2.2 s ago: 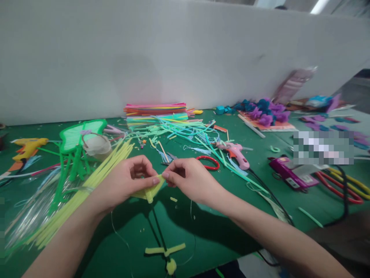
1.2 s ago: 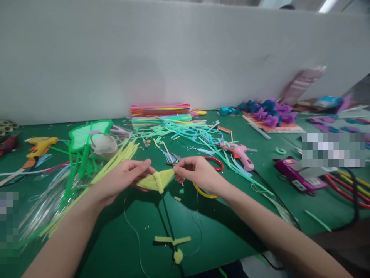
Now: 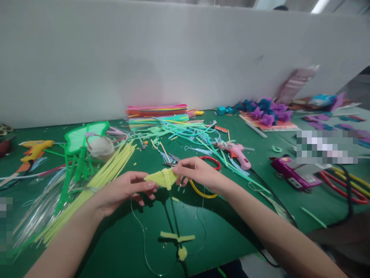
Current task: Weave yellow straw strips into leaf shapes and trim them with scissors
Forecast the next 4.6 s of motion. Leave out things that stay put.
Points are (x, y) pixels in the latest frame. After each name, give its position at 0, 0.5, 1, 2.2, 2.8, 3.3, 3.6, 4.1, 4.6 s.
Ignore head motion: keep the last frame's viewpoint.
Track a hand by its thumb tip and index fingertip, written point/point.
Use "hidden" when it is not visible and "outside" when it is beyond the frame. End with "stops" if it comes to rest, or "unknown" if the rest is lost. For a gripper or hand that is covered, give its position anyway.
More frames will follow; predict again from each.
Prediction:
yellow woven leaf on a green stem: (165, 178) (165, 176) (166, 178) (163, 187) (156, 177) (160, 175) (156, 179) stops
left hand: (157, 184)/(157, 189) (161, 181)/(161, 183) (160, 186)/(158, 188) (140, 185)/(153, 185) (154, 169)/(151, 133) (168, 183)/(163, 180) (171, 178)/(164, 182) (166, 180)/(161, 182) (165, 180)/(164, 182)
right hand: (170, 169)/(173, 178) (163, 183)/(175, 183) (167, 183)/(178, 186) (148, 186)/(154, 190) (159, 161)/(160, 166) (175, 168)/(173, 168) (174, 171)/(173, 171) (171, 173)/(174, 177) (173, 171)/(171, 175)

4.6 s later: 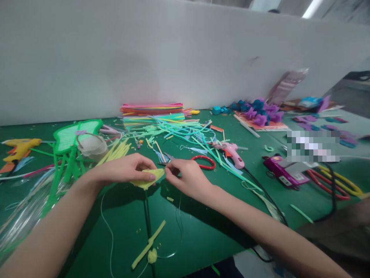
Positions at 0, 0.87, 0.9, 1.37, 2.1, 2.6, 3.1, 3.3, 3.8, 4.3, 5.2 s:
yellow woven leaf on a green stem: (148, 178) (148, 182) (147, 182) (146, 182) (143, 186) stops
left hand: (159, 180)/(158, 181) (153, 185)/(152, 182) (152, 186)/(152, 182) (152, 186)/(155, 180) (162, 181)/(157, 182) (161, 181)/(156, 183) (161, 182)/(156, 183) (161, 182)/(156, 183) (161, 183)/(156, 183) (160, 176)/(156, 180) (159, 173)/(154, 178)
right hand: (167, 171)/(166, 175) (168, 176)/(167, 179) (168, 176)/(167, 179) (167, 176)/(165, 179) (164, 172)/(163, 177) (158, 172)/(162, 178) (158, 173)/(162, 179) (160, 169)/(161, 177) (158, 172)/(162, 178) (159, 169)/(162, 179) (157, 175)/(161, 178)

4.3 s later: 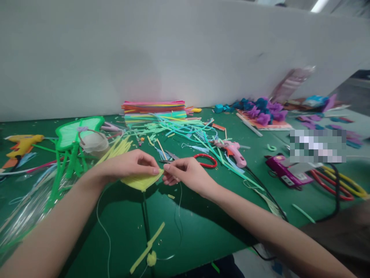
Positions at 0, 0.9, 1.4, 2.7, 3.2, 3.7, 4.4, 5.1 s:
yellow woven leaf on a green stem: (143, 181) (143, 181) (149, 177) (146, 176) (114, 186) (143, 173) (151, 175) (151, 174)
left hand: (161, 174)/(158, 177) (161, 170)/(156, 175) (137, 178)/(134, 183) (143, 173)/(145, 174) (145, 172)/(145, 172) (140, 167)/(144, 163) (150, 170)/(151, 167) (151, 169)/(152, 167)
right hand: (161, 166)/(164, 176) (159, 172)/(162, 175) (164, 166)/(165, 177) (191, 145)/(157, 169) (159, 174)/(150, 177) (163, 170)/(165, 175) (166, 172)/(166, 171) (166, 172)/(166, 169)

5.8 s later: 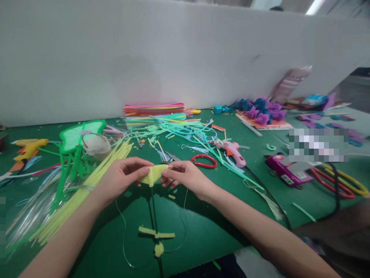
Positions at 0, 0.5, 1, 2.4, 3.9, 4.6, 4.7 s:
yellow woven leaf on a green stem: (153, 175) (153, 175) (153, 177) (155, 173) (150, 176) (160, 158) (157, 161)
left hand: (152, 170)/(153, 167) (152, 170)/(153, 167) (153, 171)/(154, 169) (149, 169)/(148, 171) (157, 173)/(163, 157) (146, 159)/(152, 150) (151, 163)/(155, 155)
right hand: (162, 171)/(163, 178) (159, 173)/(159, 182) (158, 180)/(158, 184) (162, 167)/(162, 173) (161, 171)/(159, 172) (168, 163)/(164, 168) (167, 165)/(163, 171)

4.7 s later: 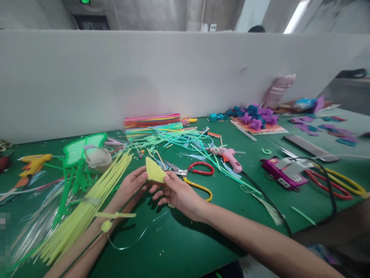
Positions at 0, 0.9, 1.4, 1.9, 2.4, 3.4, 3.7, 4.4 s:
yellow woven leaf on a green stem: (155, 171) (153, 179) (158, 183) stops
scissors with red and yellow handles: (189, 175) (190, 174) (177, 176) (180, 176) (179, 177) (181, 179) (181, 176) (180, 174)
left hand: (150, 173)/(154, 165) (150, 177)/(152, 164) (155, 183)/(151, 161) (158, 185)/(155, 165) (158, 183)/(154, 167) (158, 183)/(154, 169) (160, 185)/(155, 174) (158, 184)/(154, 173)
right hand: (164, 175)/(161, 180) (195, 185)/(191, 163) (181, 185)/(173, 165) (183, 186)/(176, 166) (183, 185)/(177, 168) (184, 188)/(177, 169) (184, 184)/(178, 168) (188, 173)/(179, 167)

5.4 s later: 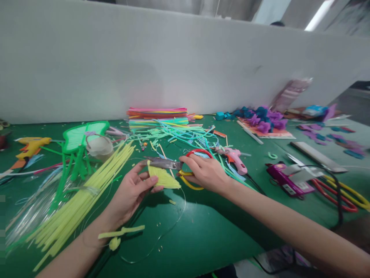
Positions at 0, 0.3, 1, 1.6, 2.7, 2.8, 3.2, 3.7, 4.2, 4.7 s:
yellow woven leaf on a green stem: (162, 178) (164, 178) (163, 179) (163, 178) (176, 199) (177, 199) (176, 197) (176, 196) (174, 192) (171, 192)
scissors with red and yellow handles: (183, 167) (183, 167) (180, 168) (183, 165) (192, 178) stops
left hand: (159, 177)/(155, 162) (161, 177)/(159, 164) (162, 178)/(160, 166) (161, 177)/(161, 163) (174, 202)/(181, 186) (174, 202)/(181, 186) (174, 198)/(181, 184) (175, 197)/(179, 185) (177, 193)/(178, 180) (171, 190)/(176, 178)
right hand: (180, 173)/(181, 160) (185, 171)/(179, 159) (178, 167)/(182, 163) (178, 172)/(187, 164) (167, 177)/(168, 184) (167, 178)/(168, 185) (170, 178)/(168, 183) (170, 180)/(169, 184) (167, 177)/(166, 181) (164, 178)/(162, 181)

